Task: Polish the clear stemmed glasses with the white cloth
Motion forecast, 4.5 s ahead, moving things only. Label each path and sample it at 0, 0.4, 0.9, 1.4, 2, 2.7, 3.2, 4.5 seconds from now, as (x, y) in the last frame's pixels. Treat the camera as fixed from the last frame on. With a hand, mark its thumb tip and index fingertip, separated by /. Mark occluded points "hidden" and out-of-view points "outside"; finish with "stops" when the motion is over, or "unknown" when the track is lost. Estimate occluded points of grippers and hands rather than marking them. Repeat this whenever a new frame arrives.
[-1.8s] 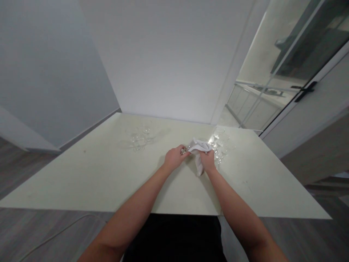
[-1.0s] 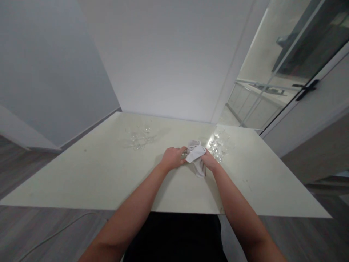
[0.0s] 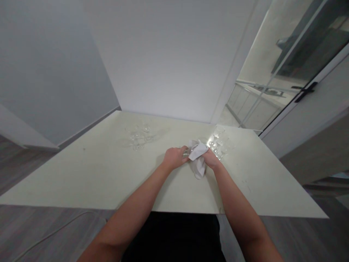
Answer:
white cloth: (198, 156) (196, 157) (200, 150) (193, 161) (189, 163) (195, 171) (193, 156) (193, 158)
clear stemmed glass: (192, 151) (190, 151) (191, 147) (183, 144) (186, 151) (191, 153) (188, 150) (185, 148)
left hand: (190, 156)/(187, 149) (188, 157)/(186, 151) (190, 151)/(188, 148) (188, 144)/(185, 141) (191, 145)/(189, 142) (193, 154)/(195, 145) (195, 150)/(189, 140) (193, 149)/(185, 136)
right hand: (196, 153)/(194, 149) (194, 155)/(191, 151) (199, 150)/(198, 145) (191, 154)/(189, 152) (187, 157)/(183, 153) (188, 161)/(185, 159) (191, 156)/(187, 153) (192, 152)/(189, 148)

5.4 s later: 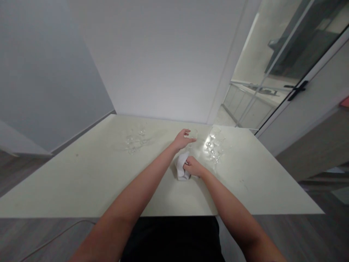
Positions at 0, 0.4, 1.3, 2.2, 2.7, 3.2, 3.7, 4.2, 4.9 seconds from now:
white cloth: (182, 166) (182, 174) (182, 174) (190, 164) (195, 158) (194, 159) (191, 156) (193, 155) (193, 154)
clear stemmed glass: (191, 139) (202, 137) (204, 138) (203, 138) (203, 138) (203, 138) (203, 138) hidden hidden
clear stemmed glass: (130, 140) (130, 140) (130, 140) (130, 140) (119, 139) (180, 154) (185, 159) (184, 161) (186, 158)
left hand: (196, 139)/(190, 132) (206, 137)/(201, 129) (206, 138)/(202, 129) (136, 133)/(112, 132) (129, 132)/(111, 132) (185, 150)/(182, 145) (186, 160)/(186, 149) (190, 162)/(189, 163) (189, 161)/(187, 159)

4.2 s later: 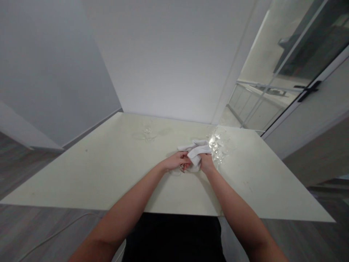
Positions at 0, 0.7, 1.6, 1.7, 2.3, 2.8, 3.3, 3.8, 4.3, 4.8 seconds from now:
clear stemmed glass: (188, 161) (190, 157) (188, 160) (189, 159) (191, 148) (191, 148) (190, 150) stops
left hand: (194, 162)/(193, 162) (193, 161)/(190, 159) (193, 156)/(188, 161) (194, 155)/(189, 160) (188, 151)/(183, 147) (188, 152)/(183, 148) (186, 156)/(184, 149) stops
right hand: (196, 151)/(197, 147) (197, 148)/(198, 145) (198, 150)/(198, 149) (198, 149)/(199, 148) (210, 144)/(205, 143) (204, 147)/(204, 144) (198, 149)/(193, 149) (202, 146)/(192, 149) (209, 142)/(193, 145) (213, 140)/(195, 145)

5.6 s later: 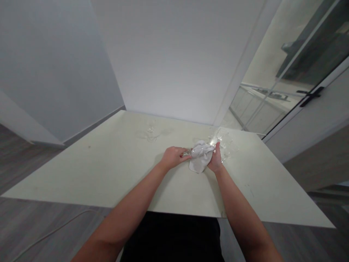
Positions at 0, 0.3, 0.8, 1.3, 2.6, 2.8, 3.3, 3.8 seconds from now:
white cloth: (201, 156) (200, 154) (195, 152) (191, 159) (188, 171) (188, 165) (192, 158) (192, 158)
clear stemmed glass: (195, 151) (195, 151) (180, 137) (190, 148) (189, 154) (187, 152) (182, 146) (187, 149)
left hand: (191, 157)/(187, 153) (190, 157)/(187, 152) (180, 139)/(180, 143) (190, 149)/(190, 146) (190, 154)/(193, 145) (192, 154)/(190, 143) (186, 143)/(181, 137) (191, 151)/(185, 137)
right hand: (219, 142)/(198, 146) (214, 142)/(198, 145) (210, 146)/(198, 143) (190, 156)/(187, 151) (186, 163)/(182, 161) (187, 161)/(183, 159) (190, 157)/(186, 152) (192, 155)/(190, 151)

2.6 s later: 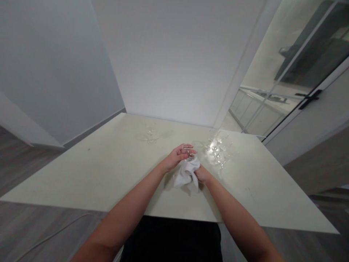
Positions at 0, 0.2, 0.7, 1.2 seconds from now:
white cloth: (188, 174) (188, 168) (191, 161) (192, 160)
clear stemmed glass: (189, 156) (187, 154) (182, 148) (186, 151)
left hand: (189, 157)/(192, 147) (192, 157)/(190, 146) (186, 146)/(181, 140) (191, 154)/(185, 140)
right hand: (186, 166)/(182, 164) (187, 164)/(183, 162) (190, 160)/(186, 155) (192, 158)/(190, 153)

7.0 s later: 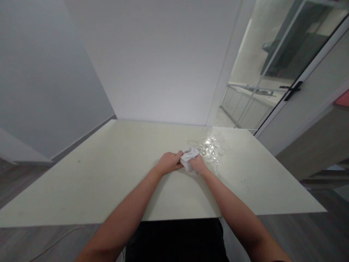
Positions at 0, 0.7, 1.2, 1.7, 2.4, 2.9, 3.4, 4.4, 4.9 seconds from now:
white cloth: (189, 159) (191, 159) (194, 159) (194, 159) (191, 158) (190, 159) (187, 162) (183, 169) (182, 171)
left hand: (184, 165)/(182, 157) (184, 156)/(181, 166) (190, 164)/(187, 163) (188, 160)/(185, 165) (185, 153)/(183, 159) (185, 154)/(182, 166) (186, 154)/(185, 169) (186, 154)/(184, 146) (186, 155)/(184, 148)
right hand: (186, 158)/(185, 154) (185, 166)/(186, 155) (193, 154)/(191, 153) (192, 156)/(189, 156) (192, 157)/(189, 152) (186, 159)/(186, 151) unknown

